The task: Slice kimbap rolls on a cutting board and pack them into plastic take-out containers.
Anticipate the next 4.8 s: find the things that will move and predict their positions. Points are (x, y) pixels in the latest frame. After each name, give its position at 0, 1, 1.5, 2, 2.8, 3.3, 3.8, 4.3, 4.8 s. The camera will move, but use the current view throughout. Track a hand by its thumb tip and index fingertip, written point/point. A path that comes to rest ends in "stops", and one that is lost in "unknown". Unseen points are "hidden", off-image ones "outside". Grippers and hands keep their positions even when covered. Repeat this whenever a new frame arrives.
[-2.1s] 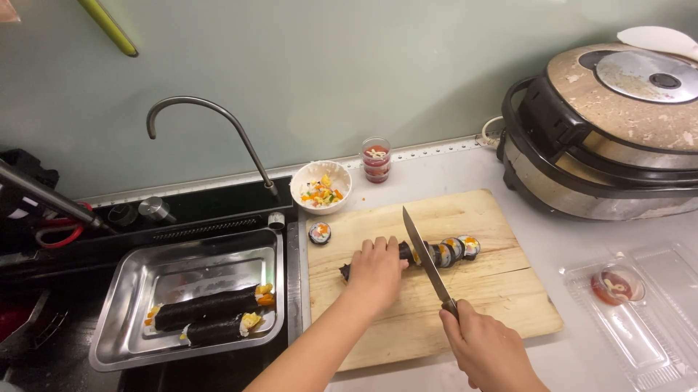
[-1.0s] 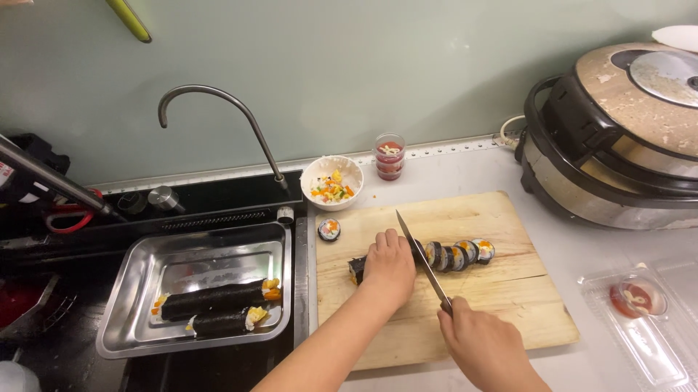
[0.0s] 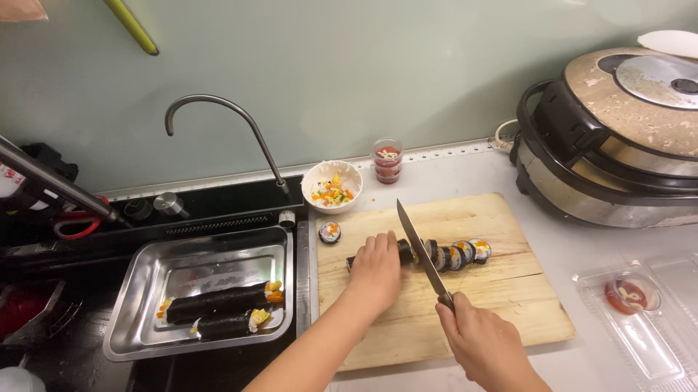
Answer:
kitchen knife with wooden handle: (431, 272) (421, 274) (430, 306) (426, 275) (401, 259) (398, 263) (416, 291) (433, 271) (409, 283)
kimbap roll: (381, 258) (378, 256) (376, 260) (375, 262) (371, 258) (372, 259) (369, 261) (371, 267) (370, 267)
left hand: (408, 271)/(393, 247) (390, 262)/(388, 237) (398, 266)/(382, 238) (399, 285)/(381, 237) (391, 274)/(380, 250) (385, 271)/(379, 250) (393, 283)/(374, 235) (382, 282)/(377, 246) (385, 287)/(373, 255)
right hand: (442, 310)/(458, 330) (429, 306)/(443, 320) (442, 342)/(460, 345) (438, 316)/(452, 334) (405, 284)/(421, 291) (405, 291)/(422, 296) (426, 323)/(446, 329) (439, 307)/(451, 331) (422, 322)/(441, 331)

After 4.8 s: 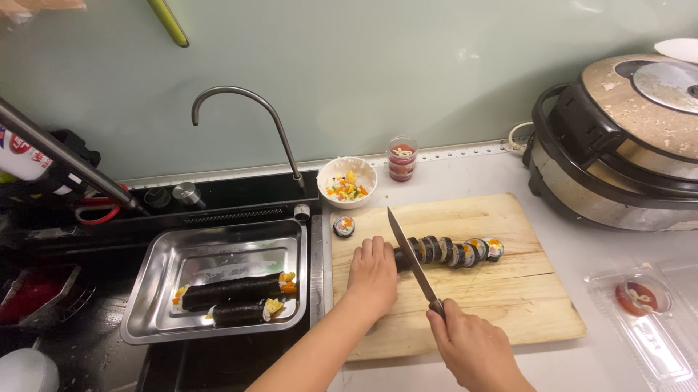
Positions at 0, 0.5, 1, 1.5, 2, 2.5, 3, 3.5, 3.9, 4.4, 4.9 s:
kitchen knife with wooden handle: (421, 278) (411, 268) (415, 274) (425, 299) (426, 267) (415, 279) (401, 265) (400, 272) (421, 305) (421, 291) (412, 294)
left hand: (396, 281)/(385, 250) (388, 269)/(387, 252) (390, 267)/(389, 250) (388, 270)/(386, 248) (396, 283)/(380, 237) (389, 280)/(382, 248) (383, 271)/(379, 254) (380, 276)/(378, 252) (381, 278)/(379, 253) (391, 278)/(372, 245) (387, 284)/(372, 264)
right hand: (433, 315)/(451, 325) (416, 293)/(434, 302) (421, 303)/(434, 320) (436, 337)/(454, 342) (433, 300)/(442, 320) (425, 314)/(443, 323) (405, 289)/(421, 296) (408, 300)/(423, 313) (434, 342)/(452, 349) (429, 321)/(438, 341) (425, 328)/(445, 338)

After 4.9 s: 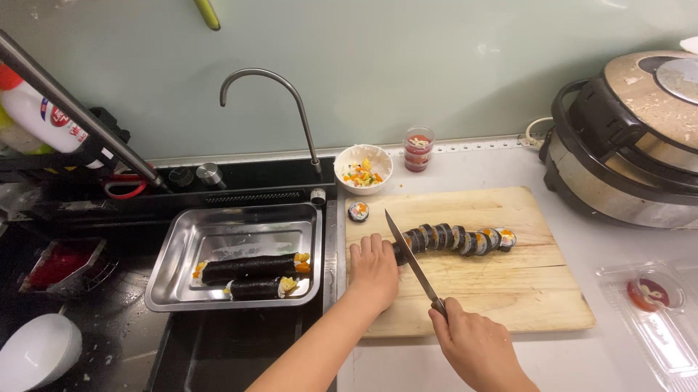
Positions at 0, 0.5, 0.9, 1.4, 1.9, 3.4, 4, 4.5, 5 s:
kitchen knife with wooden handle: (422, 280) (417, 275) (420, 282) (419, 292) (420, 284) (401, 271) (397, 271) (422, 284) (421, 279)
kimbap roll: (383, 256) (383, 256) (382, 257) (379, 260) (379, 262) (373, 255) (371, 254) (371, 258) (368, 250)
left hand: (398, 271)/(383, 250) (396, 273)/(383, 249) (392, 273)/(381, 250) (385, 268)/(379, 244) (397, 280)/(381, 238) (386, 264)/(370, 242) (376, 271)/(368, 241) (386, 277)/(372, 244) (383, 260)/(366, 240)
right hand: (434, 313)/(454, 324) (426, 304)/(445, 313) (427, 311)/(446, 320) (432, 325)/(452, 335) (428, 312)/(442, 335) (405, 301)/(424, 309) (402, 295)/(417, 305) (430, 315)/(447, 327) (429, 312)/(441, 335)

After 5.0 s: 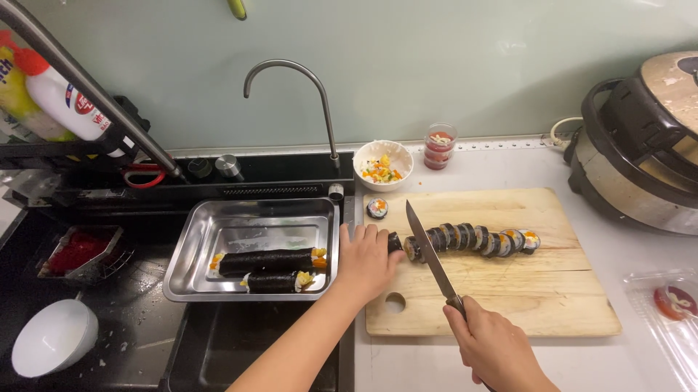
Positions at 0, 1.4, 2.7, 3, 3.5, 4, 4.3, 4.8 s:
kitchen knife with wooden handle: (441, 275) (422, 282) (409, 270) (420, 287) (422, 291) (435, 308) (440, 313) (482, 242)
kimbap roll: (385, 245) (386, 255) (385, 256) (385, 257) (381, 256) (384, 263) (378, 253) (380, 238)
left hand: (400, 255)/(384, 235) (393, 264)/(383, 243) (390, 266)/(380, 247) (389, 266)/(379, 246) (395, 266)/(376, 247) (400, 274)/(386, 253) (390, 265)/(374, 244) (390, 256)/(372, 219)
right hand: (448, 309)/(460, 333) (432, 316)/(452, 324) (419, 297)/(435, 307) (434, 318)/(453, 327) (437, 321)/(455, 328) (455, 343)/(474, 348) (459, 348)/(474, 347) (482, 270)/(491, 286)

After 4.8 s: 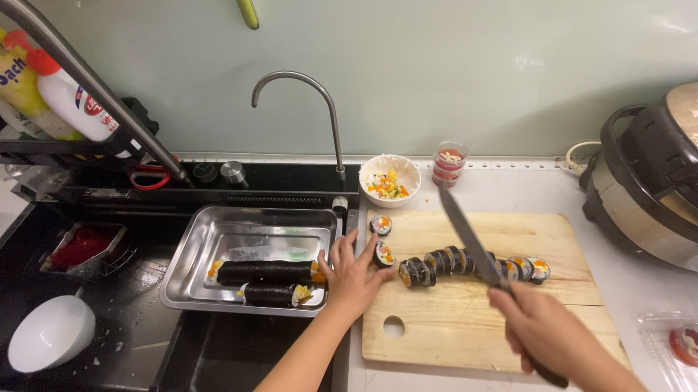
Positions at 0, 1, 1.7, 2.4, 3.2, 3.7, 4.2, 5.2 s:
kitchen knife with wooden handle: (487, 267) (494, 225) (495, 228) (507, 231) stops
kimbap slice: hidden (498, 274) (498, 274) (498, 274) (498, 274) (499, 276) (527, 276) outside
left hand: (392, 273)/(375, 234) (364, 261)/(369, 236) (408, 292)/(404, 262) (541, 335)/(544, 286) (679, 379)/(667, 366) (473, 269)/(482, 251) (482, 262)/(488, 241) outside
right hand: (486, 296)/(495, 314) (528, 244)/(525, 227) (533, 243)/(528, 224) outside outside (503, 303)/(510, 228) (513, 294)/(543, 235) outside

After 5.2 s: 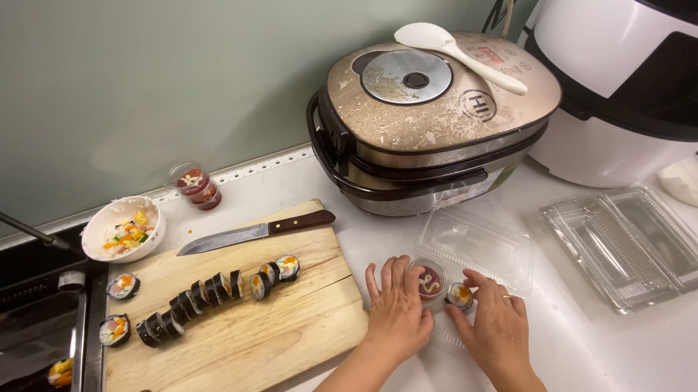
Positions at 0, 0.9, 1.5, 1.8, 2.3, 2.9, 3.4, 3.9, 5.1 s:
kimbap slice: (260, 285) (263, 289) (488, 300) (483, 297) (489, 302) (488, 301) (488, 301) (488, 301) hidden
kimbap slice: (269, 274) (269, 274) (269, 274) (269, 274) (269, 274) (278, 277) (488, 298) (505, 308) hidden
left hand: (425, 312)/(417, 268) (220, 289)/(207, 259) (433, 314)/(435, 297) (460, 301)/(461, 294) (450, 309)/(447, 290) (240, 275)/(240, 255) (416, 310)/(419, 287) (465, 318)/(474, 290) (151, 293)/(140, 269)
right hand: (451, 310)/(467, 273) (271, 301)/(245, 264) (477, 309)/(514, 268) (479, 315)/(496, 275) (471, 314)/(489, 270) (281, 289)/(253, 254) (474, 308)/(493, 271) (494, 323)/(504, 289) (216, 307)/(178, 266)

